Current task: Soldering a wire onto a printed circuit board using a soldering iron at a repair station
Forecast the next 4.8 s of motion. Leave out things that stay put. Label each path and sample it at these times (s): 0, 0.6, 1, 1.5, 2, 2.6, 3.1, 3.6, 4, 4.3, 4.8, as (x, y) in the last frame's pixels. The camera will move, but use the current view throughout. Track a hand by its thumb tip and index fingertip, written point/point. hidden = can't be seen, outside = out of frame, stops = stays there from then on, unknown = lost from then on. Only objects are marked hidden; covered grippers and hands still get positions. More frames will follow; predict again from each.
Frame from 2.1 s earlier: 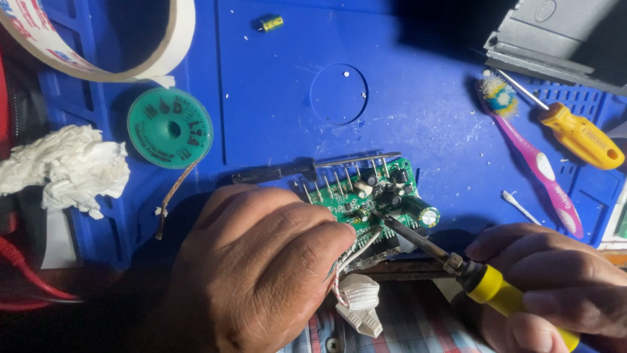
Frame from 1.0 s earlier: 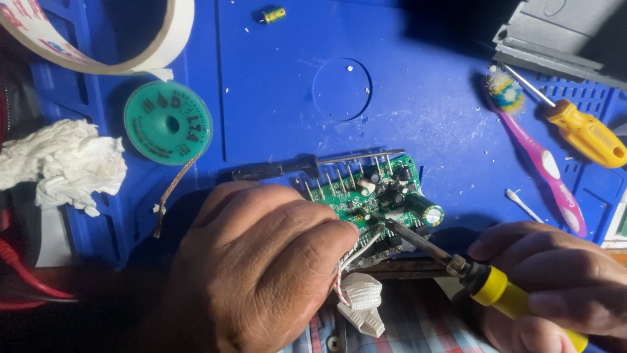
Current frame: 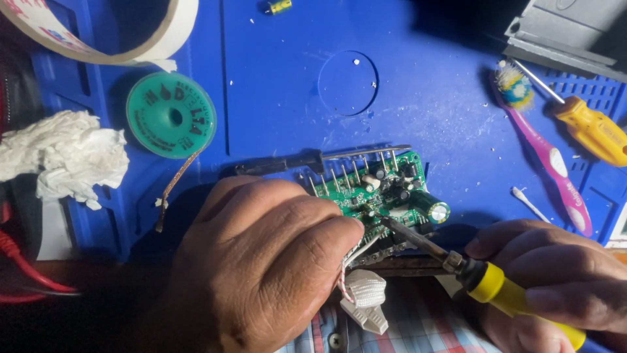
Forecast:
right hand: (522, 318)/(541, 305) (535, 317)/(541, 303) (537, 316)/(537, 301) (540, 311)/(535, 298) (539, 310)/(535, 300) (537, 310)/(533, 298) (538, 313)/(533, 302) (542, 316)/(531, 300) (536, 310)/(532, 304) (539, 318)/(536, 299) (531, 322)/(534, 300)

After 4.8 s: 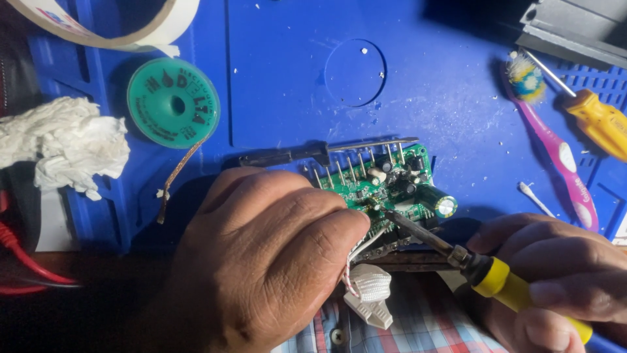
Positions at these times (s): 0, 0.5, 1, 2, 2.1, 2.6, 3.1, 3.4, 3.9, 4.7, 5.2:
yellow and blue soldering iron: (493, 277) (492, 280) (494, 278) (498, 277) (496, 278) (500, 269) (504, 262) (502, 260) (503, 263) stops
left hand: (334, 221)/(354, 230) (337, 221)/(356, 230) (337, 228)/(357, 231) (339, 230)/(356, 231) (340, 228)/(357, 230) (335, 223)/(356, 232) (336, 229)/(356, 232) (367, 265)/(365, 224) (355, 222)/(367, 223) (351, 225)/(368, 221) (360, 224)/(369, 220)
right hand: (540, 319)/(543, 297) (548, 320)/(549, 301) (528, 304)/(541, 299) (545, 314)/(545, 298) (552, 319)/(547, 301) (541, 300)/(546, 290) (543, 291)/(543, 277) (550, 289)/(555, 273) (554, 298)/(563, 274) (555, 297)/(563, 275) (556, 298)/(554, 278)

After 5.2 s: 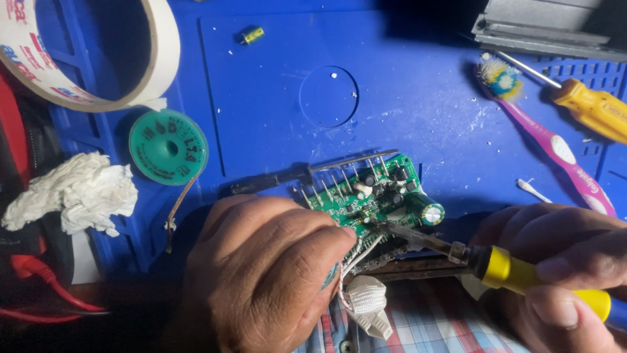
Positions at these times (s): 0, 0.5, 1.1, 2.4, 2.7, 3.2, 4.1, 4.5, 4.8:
yellow and blue soldering iron: (497, 268) (489, 274) (492, 275) (492, 274) (490, 274) (488, 274) (492, 277) (490, 279) (488, 282)
right hand: (550, 301)/(549, 279) (535, 301)/(541, 292) (539, 304)/(545, 293) (544, 306)/(546, 289) (538, 304)/(542, 291) (534, 306)/(536, 291) (541, 307)/(547, 295) (552, 320)/(545, 298) (531, 313)/(540, 298)

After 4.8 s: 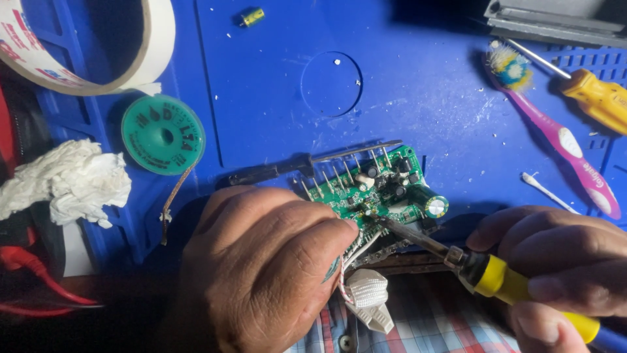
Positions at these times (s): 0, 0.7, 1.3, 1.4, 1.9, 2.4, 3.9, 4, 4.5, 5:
right hand: (535, 309)/(544, 295) (522, 310)/(542, 307) (532, 311)/(550, 302) (528, 312)/(548, 300) (531, 313)/(543, 296) (541, 322)/(548, 304) (578, 337)/(551, 296) (568, 327)/(550, 296) (548, 308)/(549, 290) (559, 325)/(550, 292)

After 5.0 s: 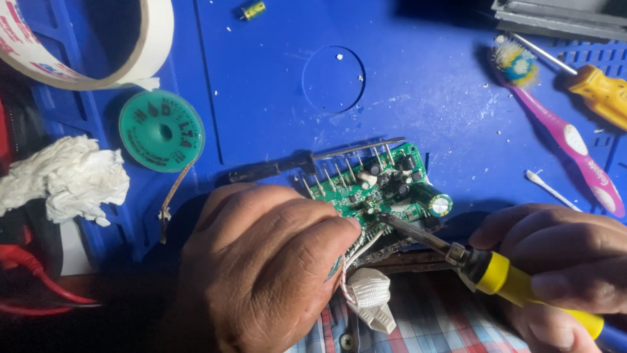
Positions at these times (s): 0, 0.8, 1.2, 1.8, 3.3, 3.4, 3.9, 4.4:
yellow and blue soldering iron: (494, 274) (499, 277) (502, 278) (495, 281) (493, 289) (494, 288) (495, 287) (506, 283)
light blue solder wire spool: (334, 267) (333, 270) (327, 273) (325, 277) hidden hidden hidden hidden
left hand: (334, 235)/(348, 230) (333, 233)/(347, 232) (327, 233)/(343, 234) (317, 235)/(340, 240) (349, 245)/(358, 236) (347, 249)/(360, 237) (345, 227)/(353, 249) (350, 231)/(357, 245)
right hand: (562, 325)/(553, 292) (562, 315)/(556, 297) (581, 335)/(557, 299) (516, 316)/(536, 310) (498, 337)/(512, 328) (495, 334)/(513, 328) (503, 337)/(518, 327) (511, 317)/(540, 326)

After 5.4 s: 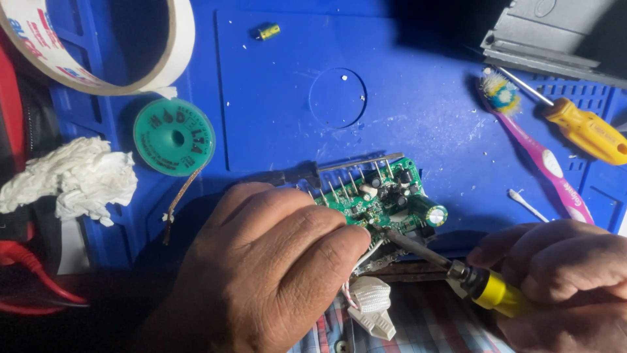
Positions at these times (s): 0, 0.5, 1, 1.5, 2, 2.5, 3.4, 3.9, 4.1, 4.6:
yellow and blue soldering iron: (492, 292) (527, 299) (520, 287) (545, 270) (514, 278) (525, 240) (533, 277) (519, 271) (523, 277) (500, 273)
light blue solder wire spool: hidden hidden (339, 279) (285, 193) (275, 175) (248, 143) stops
thin black-handled metal tool: (310, 172) (310, 172) (310, 172) (310, 172) (310, 172) (310, 172) (303, 177) (268, 263) (308, 284) (330, 277)
left hand: (346, 241)/(351, 249) (341, 247)/(350, 249) (336, 240)/(347, 246) (327, 182)/(293, 152) (307, 177)/(268, 129) (175, 300)/(166, 302) (268, 195)/(247, 225) (264, 309)/(246, 285) (295, 351)/(283, 328) (306, 340)/(311, 313)
right hand: (499, 331)/(537, 331) (573, 322)/(568, 322) (574, 312)/(556, 301) outside (501, 304)/(504, 296) (519, 254)/(562, 233) (598, 289)/(557, 272) (569, 295)/(557, 279) (539, 308)/(537, 290) (531, 304)/(537, 299)

